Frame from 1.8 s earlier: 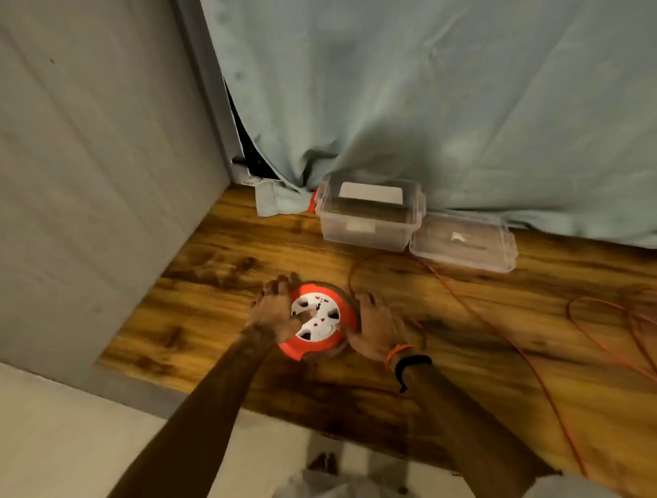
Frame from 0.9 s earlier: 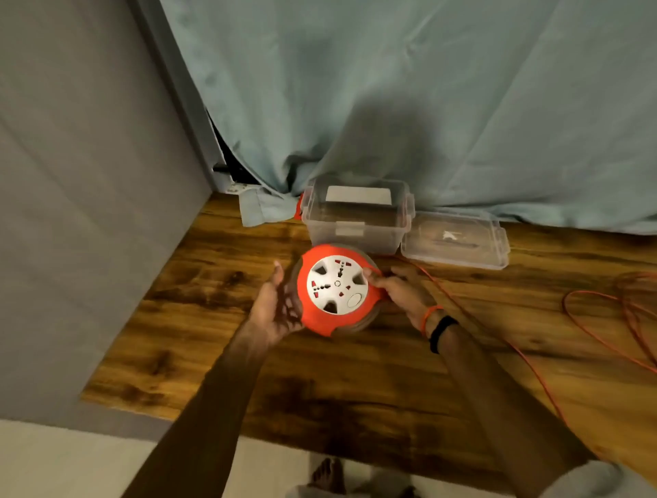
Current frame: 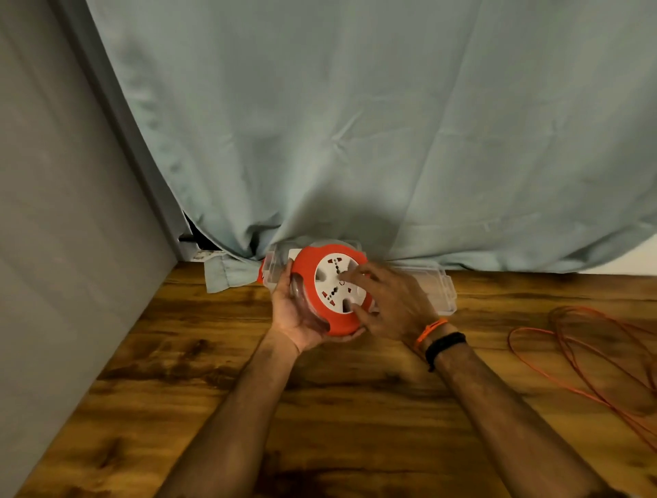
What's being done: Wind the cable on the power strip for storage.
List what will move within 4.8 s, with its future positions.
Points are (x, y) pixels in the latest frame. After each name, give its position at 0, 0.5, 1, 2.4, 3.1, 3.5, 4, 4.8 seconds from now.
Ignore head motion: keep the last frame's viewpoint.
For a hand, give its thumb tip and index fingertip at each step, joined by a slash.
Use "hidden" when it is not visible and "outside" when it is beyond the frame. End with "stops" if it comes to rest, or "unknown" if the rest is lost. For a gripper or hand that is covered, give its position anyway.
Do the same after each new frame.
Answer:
orange and white power strip reel with cable: (334, 287) (335, 286) (339, 295) (338, 326) (335, 326) (340, 329) stops
left hand: (300, 259)/(344, 274) (303, 258)/(343, 269) (318, 280)/(346, 273) (322, 324)/(338, 301) (316, 329)/(338, 305) (319, 322)/(344, 307) (322, 323)/(345, 312) (324, 336)/(343, 309)
right hand: (350, 304)/(342, 275) (349, 295)/(326, 263) (330, 289)/(350, 272) (335, 325)/(351, 305) (348, 334)/(329, 315) (342, 341)/(340, 309) (339, 333)/(354, 309) (333, 332)/(352, 348)

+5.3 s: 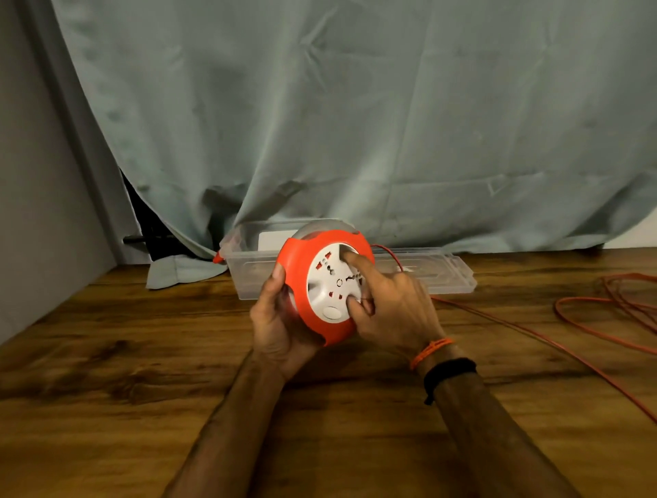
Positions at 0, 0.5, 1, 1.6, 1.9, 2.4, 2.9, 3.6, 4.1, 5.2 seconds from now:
left hand: (289, 264)/(324, 253) (296, 261)/(326, 252) (291, 265)/(328, 255) (296, 263)/(331, 255) (295, 266)/(332, 256) (302, 267)/(333, 256) (292, 263)/(331, 255) (303, 265)/(334, 254) (291, 263)/(331, 256) (288, 265)/(331, 256)
right hand: (346, 294)/(341, 243) (315, 293)/(354, 302) (351, 294)/(340, 241) (315, 287)/(354, 308) (350, 300)/(350, 253) (321, 302)/(358, 296) (349, 305)/(346, 262) (325, 305)/(359, 289) (357, 304)/(344, 254) (355, 303)/(348, 263)

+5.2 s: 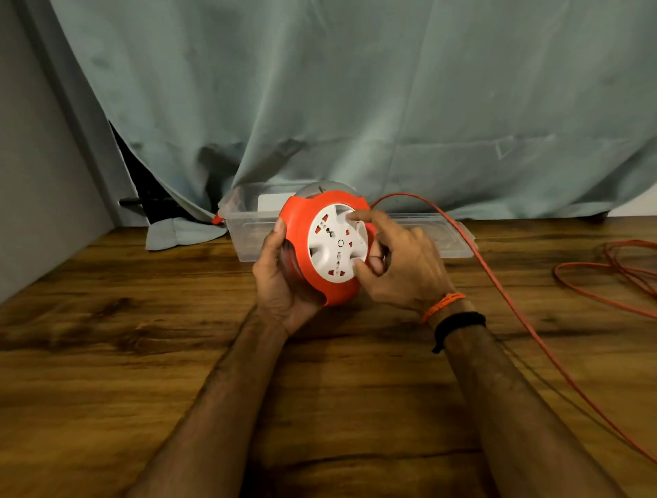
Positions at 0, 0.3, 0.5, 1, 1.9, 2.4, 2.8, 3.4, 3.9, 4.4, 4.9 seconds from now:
left hand: (288, 222)/(333, 215) (290, 223)/(332, 217) (294, 222)/(335, 216) (289, 221)/(331, 217) (305, 222)/(340, 215) (289, 219)/(330, 215) (292, 221)/(335, 218) (286, 222)/(332, 216) (293, 221)/(336, 216) stops
right hand: (355, 261)/(350, 221) (354, 257)/(342, 208) (346, 261)/(350, 213) (327, 256)/(356, 252) (322, 262)/(360, 258) (351, 264)/(347, 220) (346, 261)/(344, 212) (326, 244)/(358, 265) (345, 264)/(349, 212) (324, 235)/(359, 273) (345, 267)/(351, 216)

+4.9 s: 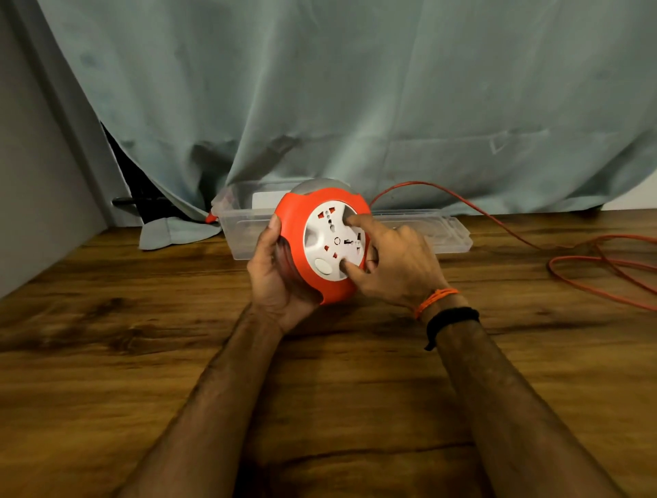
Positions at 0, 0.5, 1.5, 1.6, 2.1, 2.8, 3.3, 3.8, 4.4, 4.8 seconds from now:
right hand: (339, 263)/(345, 212) (316, 232)/(358, 268) (315, 249)/(357, 259) (315, 244)/(359, 266) (352, 258)/(346, 215) (316, 248)/(358, 265) (355, 260)/(343, 208) (320, 255)/(362, 256) (355, 260)/(353, 221) (351, 258)/(344, 208)

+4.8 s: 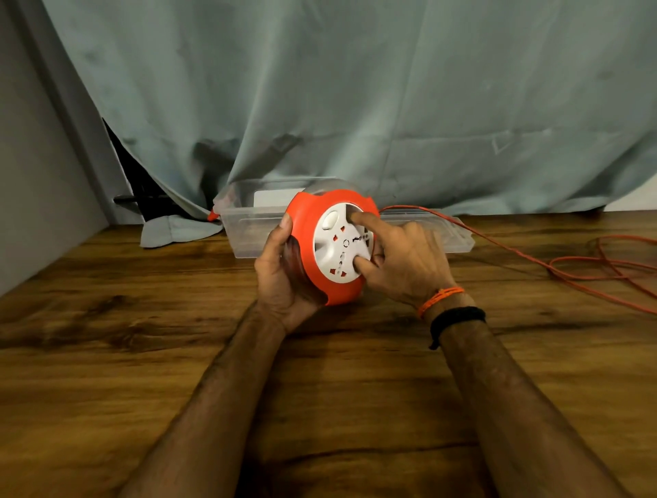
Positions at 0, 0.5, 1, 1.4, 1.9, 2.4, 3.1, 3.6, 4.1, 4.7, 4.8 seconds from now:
right hand: (353, 256)/(346, 207) (316, 250)/(361, 261) (363, 257)/(346, 212) (348, 262)/(353, 213) (320, 249)/(362, 265) (365, 260)/(345, 209) (321, 254)/(367, 262) (359, 258)/(354, 224) (341, 263)/(358, 221) (334, 243)/(365, 258) (351, 251)/(362, 239)

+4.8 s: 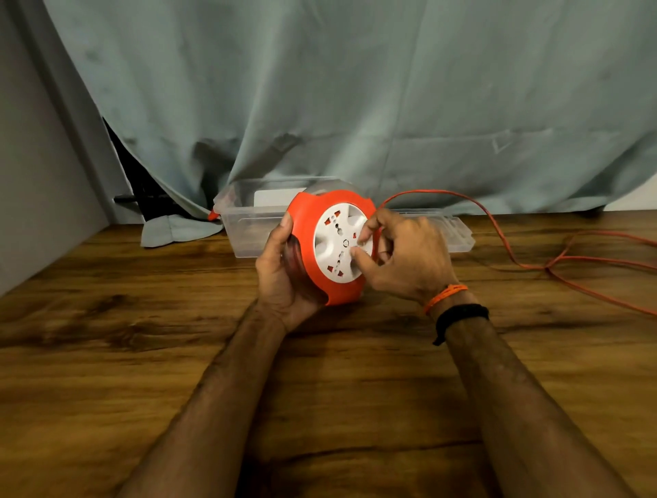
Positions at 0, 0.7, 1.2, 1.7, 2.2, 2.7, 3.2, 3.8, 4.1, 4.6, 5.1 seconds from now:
right hand: (351, 251)/(362, 238) (338, 265)/(361, 233) (324, 255)/(361, 258) (371, 254)/(339, 209) (321, 262)/(363, 260) (356, 250)/(362, 238) (355, 258)/(344, 209) (326, 251)/(362, 259) (363, 255)/(348, 209) (330, 268)/(360, 238) (322, 258)/(360, 259)

